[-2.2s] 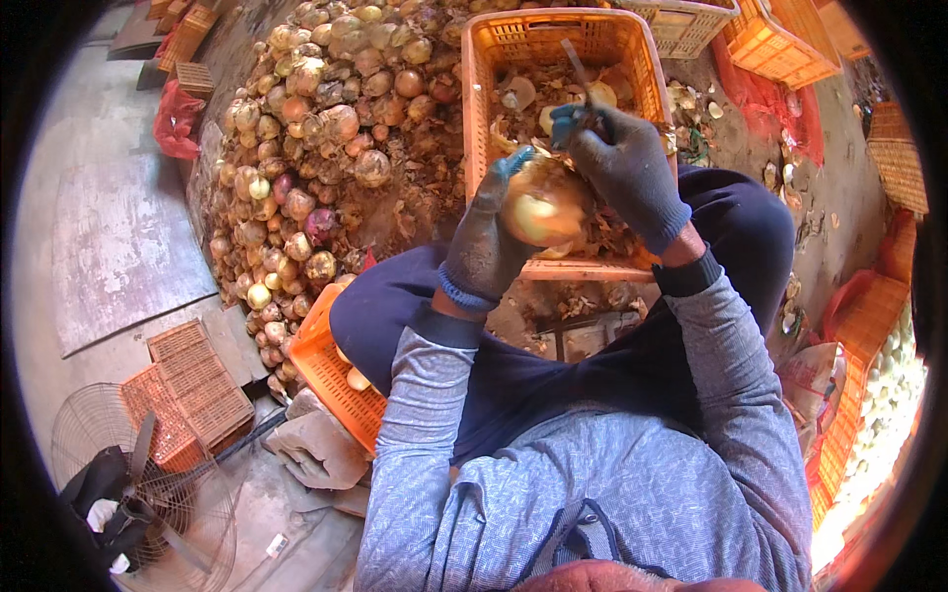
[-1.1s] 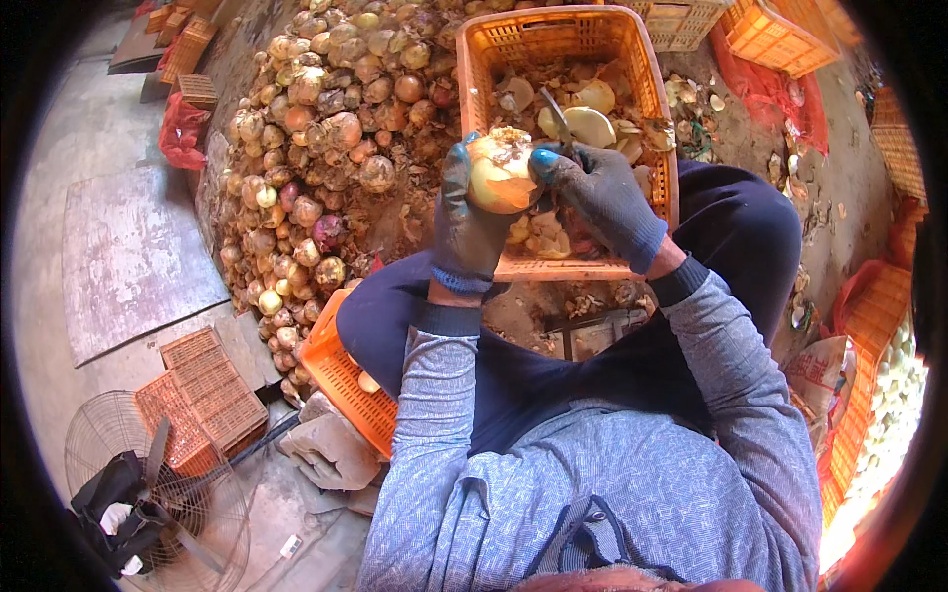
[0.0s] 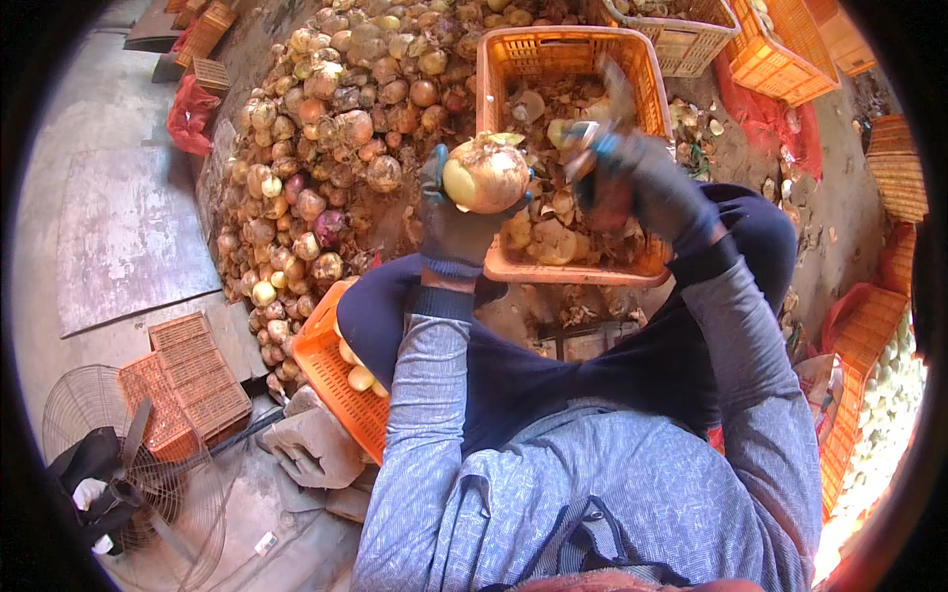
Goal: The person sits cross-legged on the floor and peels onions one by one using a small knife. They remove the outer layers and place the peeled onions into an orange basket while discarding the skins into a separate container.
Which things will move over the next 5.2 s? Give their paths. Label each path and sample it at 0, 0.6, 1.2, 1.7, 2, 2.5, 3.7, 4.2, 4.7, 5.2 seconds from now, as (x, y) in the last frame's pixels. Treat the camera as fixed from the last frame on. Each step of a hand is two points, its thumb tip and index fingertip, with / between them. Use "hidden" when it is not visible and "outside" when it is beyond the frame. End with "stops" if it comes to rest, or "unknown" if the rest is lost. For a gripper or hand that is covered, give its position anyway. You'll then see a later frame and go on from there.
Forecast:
yellow onion: (486, 175) (502, 177) (522, 187) (501, 181) (453, 213) (475, 252) (473, 250) (463, 221) (496, 218) (504, 212)
small knife: (616, 104) (538, 203) (534, 186) (550, 203) (536, 219) (514, 260) (493, 250) (506, 248) (522, 245) (540, 243)
left hand: (428, 150)/(487, 136) (449, 149)/(494, 143) (494, 162)/(508, 154) (454, 152)/(501, 147) (414, 193)/(442, 186) (440, 235)/(458, 233) (442, 224)/(451, 222) (449, 211)/(441, 199) (471, 199)/(471, 183) (466, 187)/(495, 180)
right hand: (597, 161)/(578, 147) (562, 225)/(573, 215) (562, 206)/(566, 208) (567, 217)/(576, 218) (556, 239)/(566, 236) (536, 278)/(542, 278) (492, 270)/(508, 266) (495, 249)/(514, 253) (529, 241)/(543, 236) (550, 268)/(564, 263)

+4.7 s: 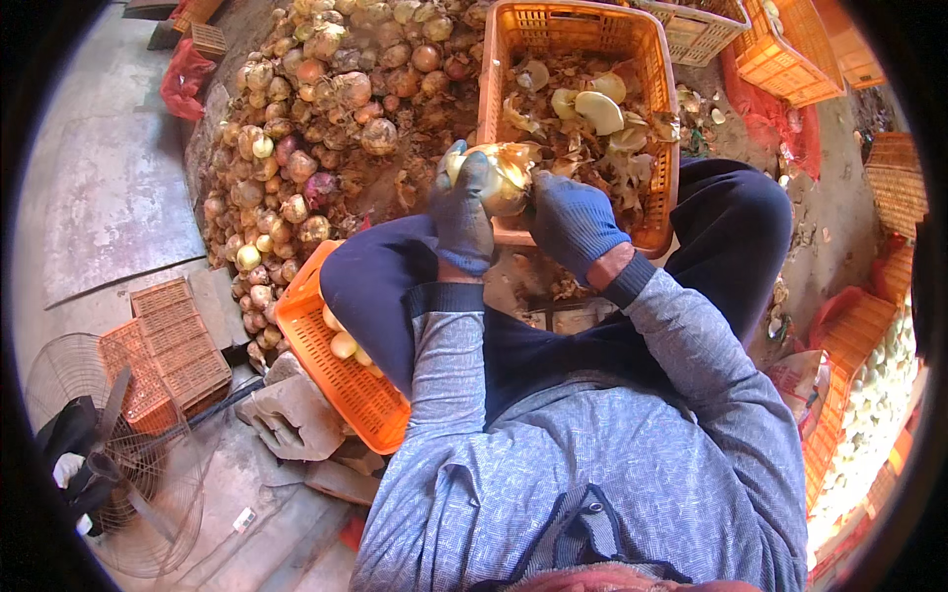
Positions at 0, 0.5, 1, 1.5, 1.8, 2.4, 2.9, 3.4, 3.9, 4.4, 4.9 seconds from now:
yellow onion: (496, 178) (504, 173) (522, 179) (533, 174) (538, 175) (545, 179) (505, 160) (512, 161) (509, 159) (519, 151) (531, 163)
small knife: (520, 208) (540, 205) (558, 186) (560, 180) (561, 176) (563, 170) (601, 138) (547, 176) (548, 180) (558, 133) (571, 167)
left hand: (473, 155)/(472, 143) (468, 145)/(497, 141) (492, 145)/(532, 145) (515, 153)/(541, 144) (538, 160)/(540, 149) (525, 152)/(549, 153) (448, 142)/(506, 130) (460, 143)/(510, 130) (458, 144)/(508, 131) (482, 139)/(508, 117) (527, 149)/(534, 139)
right hand: (529, 203)/(543, 200) (550, 230)/(564, 227) (574, 203)/(578, 200) (571, 192)/(575, 190) (576, 195)/(582, 195) (583, 187)/(588, 182) (592, 176)/(600, 187) (546, 222)/(547, 223) (542, 221)/(539, 213) (559, 183)/(564, 193) (559, 209)/(563, 219)

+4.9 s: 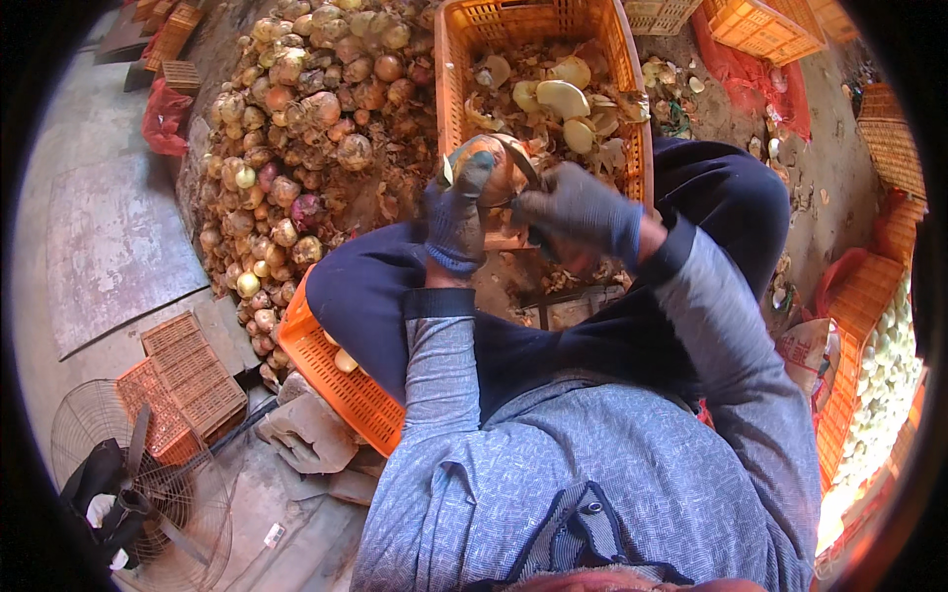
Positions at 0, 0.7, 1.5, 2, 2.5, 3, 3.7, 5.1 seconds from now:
yellow onion: (486, 170) (493, 179) (501, 180) (485, 186) (478, 182) (457, 165) (484, 167) (444, 128)
small knife: (526, 169) (555, 171) (543, 211) (552, 181) (513, 236) (513, 198) (510, 103) (525, 73)
left hand: (477, 157)/(488, 144) (448, 149)/(501, 147) (451, 149)/(509, 146) (404, 169)/(477, 129) (415, 161)/(481, 121) (401, 162)/(421, 120) (452, 158)/(476, 114) (390, 119)/(430, 94)
right hand: (517, 215)/(527, 223) (583, 214)/(591, 206) (545, 252)/(544, 265) (575, 227)/(564, 230) (493, 262)/(465, 294) (507, 232)/(501, 235) (512, 186)/(520, 167) (495, 101)/(493, 103)

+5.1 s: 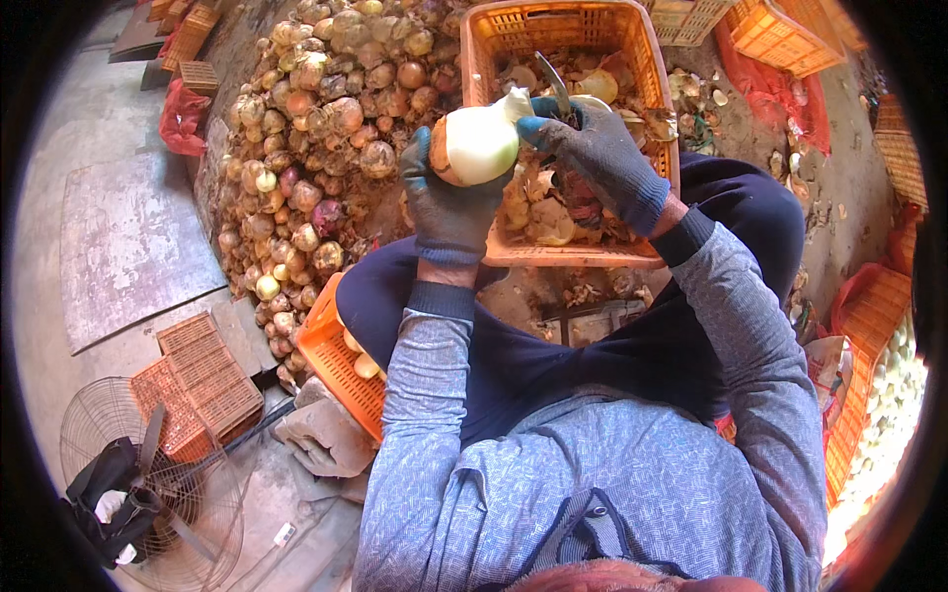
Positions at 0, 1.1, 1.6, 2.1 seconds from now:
yellow onion: (476, 145) (505, 169) (512, 177) (513, 139)
small knife: (558, 92) (634, 65) (544, 113) (547, 107)
left hand: (420, 135)/(461, 109) (473, 156)/(503, 132) (475, 136)/(505, 118) (483, 120)/(508, 116)
right hand: (529, 121)/(525, 121) (591, 81)/(584, 87) (541, 144)/(525, 150) (530, 140)/(540, 104)

